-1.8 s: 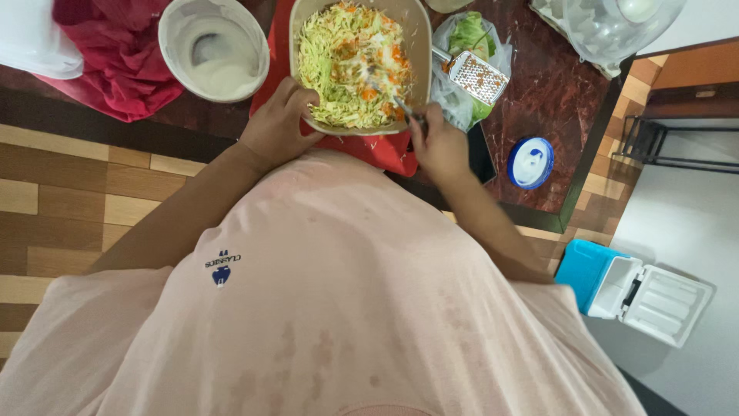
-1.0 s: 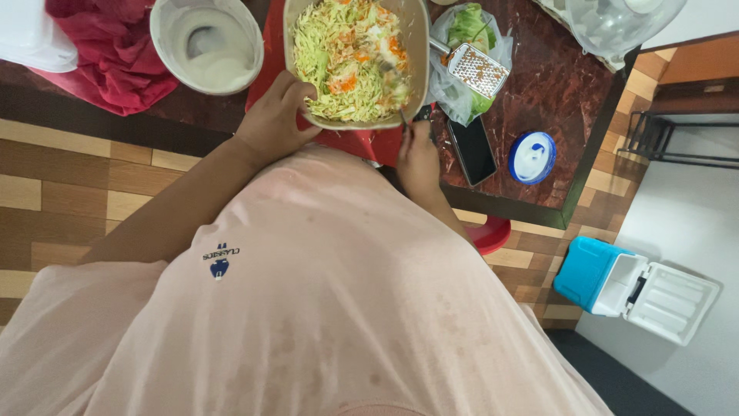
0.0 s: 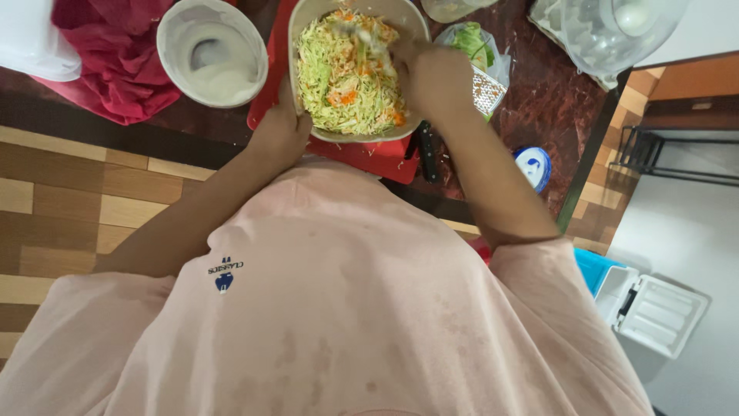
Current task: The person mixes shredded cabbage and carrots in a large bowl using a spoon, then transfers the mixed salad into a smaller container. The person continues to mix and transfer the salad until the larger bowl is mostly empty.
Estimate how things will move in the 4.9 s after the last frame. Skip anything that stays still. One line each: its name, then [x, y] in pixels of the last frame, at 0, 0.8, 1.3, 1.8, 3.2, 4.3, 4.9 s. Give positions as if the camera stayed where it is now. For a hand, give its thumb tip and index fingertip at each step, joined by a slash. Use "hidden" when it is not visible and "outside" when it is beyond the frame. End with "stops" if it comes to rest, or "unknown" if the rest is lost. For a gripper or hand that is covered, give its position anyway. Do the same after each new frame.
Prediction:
beige square bowl of shredded salad: [359, 67] [364, 74] [365, 80] stops
metal spoon: [379, 49] [369, 76] [444, 96] [408, 110] [408, 120] [427, 48] [378, 87]
left hand: [302, 117]/[283, 71] [297, 104]/[289, 56] [297, 101]/[291, 57] [299, 103]/[299, 63] [297, 102]/[292, 62] [301, 104]/[296, 75] [297, 98]/[304, 70]
right hand: [400, 66]/[396, 51] [394, 67]/[384, 64] [471, 97]/[467, 99] [412, 111]/[406, 103] [418, 118]/[417, 107] [434, 72]/[454, 65] [394, 103]/[396, 103]

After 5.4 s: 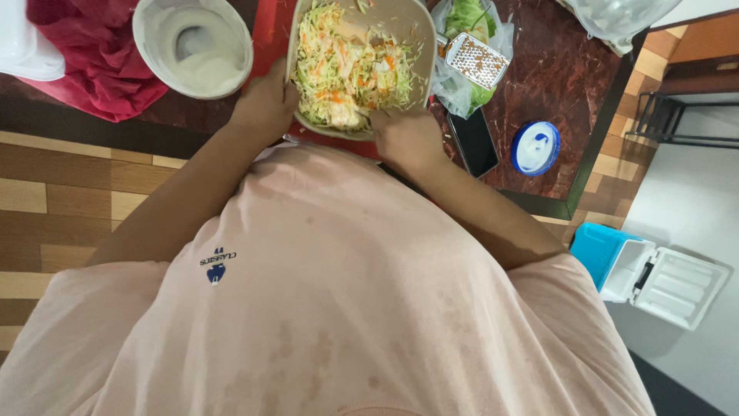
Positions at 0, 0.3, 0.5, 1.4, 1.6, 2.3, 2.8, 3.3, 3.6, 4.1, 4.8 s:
metal spoon: [366, 110] [366, 76] [383, 53] [375, 112] [394, 43] [378, 70] outside [366, 71] [385, 61] [412, 74] [391, 123]
right hand: [378, 127]/[383, 130] [382, 92]/[385, 93] [404, 75]/[402, 69] [391, 132]/[382, 115] [420, 64]/[413, 55] [397, 76]/[405, 81] [391, 8]/[391, 2] [399, 73]/[379, 70] [418, 64]/[406, 58] [428, 84]/[447, 75] [401, 124]/[398, 128]

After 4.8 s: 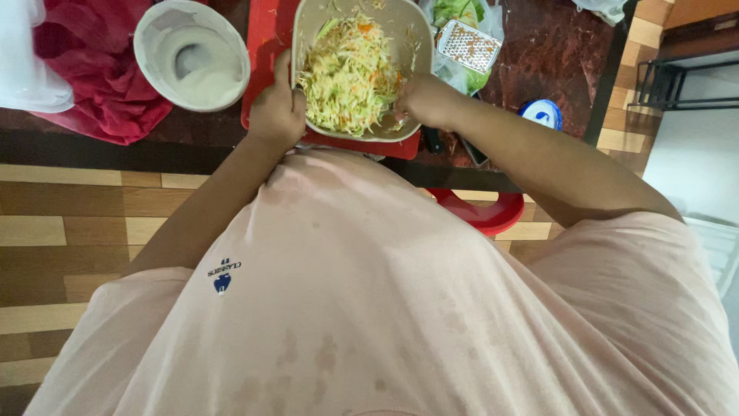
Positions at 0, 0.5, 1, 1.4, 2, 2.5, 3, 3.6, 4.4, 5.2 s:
metal spoon: [393, 111] [397, 77] [400, 41] [392, 80] [415, 69] [388, 55] [389, 92] [394, 48] [409, 95] [414, 46]
left hand: [298, 95]/[288, 52] [296, 97]/[284, 53] [294, 94]/[281, 50] [294, 94]/[279, 46] [293, 94]/[279, 47] [294, 93]/[279, 46] [291, 92]/[273, 43] [289, 92]/[273, 42] [294, 93]/[279, 44] [300, 95]/[287, 50]
right hand: [402, 110]/[400, 115] [425, 88]/[420, 91] [428, 63]/[419, 48] [409, 105]/[398, 90] [442, 76]/[438, 67] [414, 61]/[411, 60] [418, 102]/[407, 91] [416, 58]/[418, 57] [417, 124]/[419, 118] [434, 57]/[431, 50]

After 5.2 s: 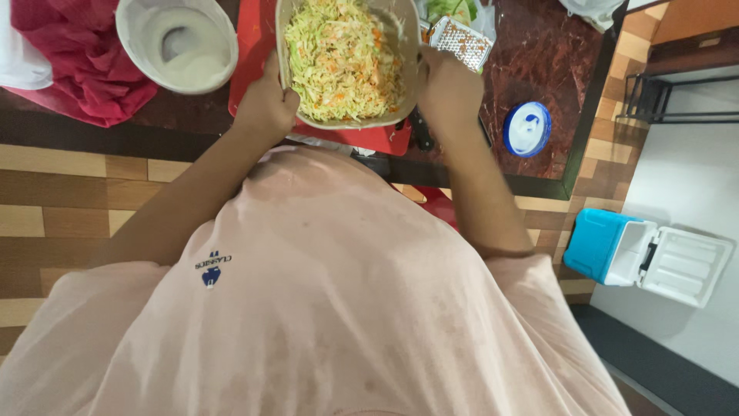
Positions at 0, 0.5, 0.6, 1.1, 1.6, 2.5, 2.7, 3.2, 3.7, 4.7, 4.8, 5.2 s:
beige square bowl of shredded salad: [348, 55] [349, 61] [346, 57] [351, 63] [354, 64] [352, 65] [353, 67] [356, 71] [355, 72] [378, 106] [402, 149] [435, 235]
metal spoon: [406, 52] outside [345, 18] [385, 94] [384, 80] [401, 95] [407, 110] [389, 65] [399, 113] hidden hidden hidden
left hand: [289, 92]/[278, 46] [287, 90]/[286, 45] [281, 89]/[282, 46] [287, 86]/[285, 38] [287, 93]/[292, 52] [288, 89]/[282, 45] [288, 91]/[284, 47] [289, 93]/[288, 53] [291, 95]/[287, 53] [317, 122]/[310, 93] [345, 155]/[346, 129] [388, 230]/[396, 213]
right hand: [425, 64]/[423, 57] [358, 16]/[363, 16] [365, 19]/[366, 22] [414, 100]/[408, 91] [396, 83]/[396, 77] [431, 104]/[422, 93] [434, 107]/[433, 106] [406, 72]/[408, 73] [417, 118]/[412, 113] [427, 101]/[429, 93] [441, 141]/[443, 131] [447, 220]/[450, 223]

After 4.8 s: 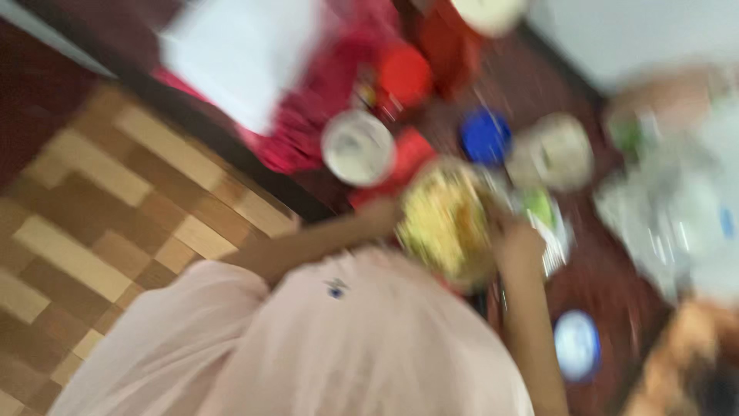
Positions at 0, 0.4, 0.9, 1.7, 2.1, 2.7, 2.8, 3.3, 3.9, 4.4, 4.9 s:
beige square bowl of shredded salad: [453, 222] [474, 309] [439, 272] [387, 183] [380, 160] [321, 31] [330, 36] [371, 59] [413, 109] [409, 121] [410, 124]
metal spoon: hidden hidden hidden hidden hidden [285, 3] [295, 36] [409, 55] [434, 123] [419, 139] [434, 152]
left hand: [400, 219]/[404, 196] [430, 295]/[438, 280] [397, 262]/[404, 250] [335, 164]/[346, 150] [318, 140]/[331, 126] [250, 43]/[251, 9] [258, 49]/[259, 14] [302, 74]/[307, 41] [350, 118]/[357, 91] [349, 127]/[355, 99] [350, 128]/[357, 106]
right hand: [491, 222]/[494, 214] [485, 296]/[487, 299] [471, 245]/[471, 244] [402, 185]/[399, 173] [435, 173]/[425, 163] [306, 5]/outside [315, 35]/[316, 35] [434, 58]/[435, 54] [442, 128]/[443, 122] [430, 150]/[430, 147] [443, 156]/[441, 149]

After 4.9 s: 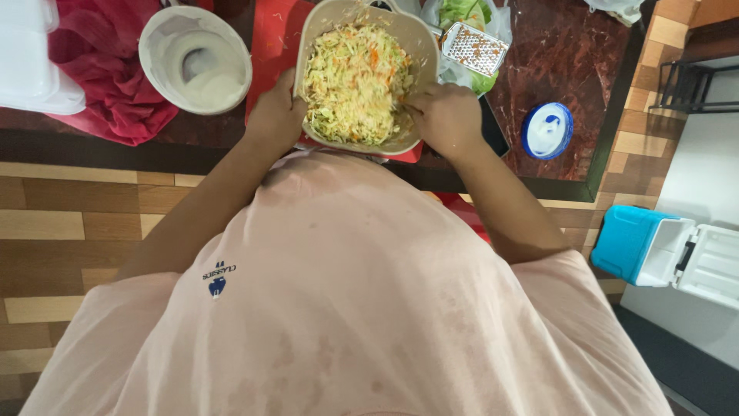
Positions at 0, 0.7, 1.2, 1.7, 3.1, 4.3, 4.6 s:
metal spoon: [398, 105] [339, 106] [407, 82] [418, 112] [365, 14] [383, 133] [383, 132]
right hand: [409, 108]/[406, 101] [367, 117]/[362, 114] [429, 99]/[424, 88] [434, 126]/[431, 120] [386, 32]/[375, 20] [397, 139]/[403, 136] [386, 138]/[400, 133]

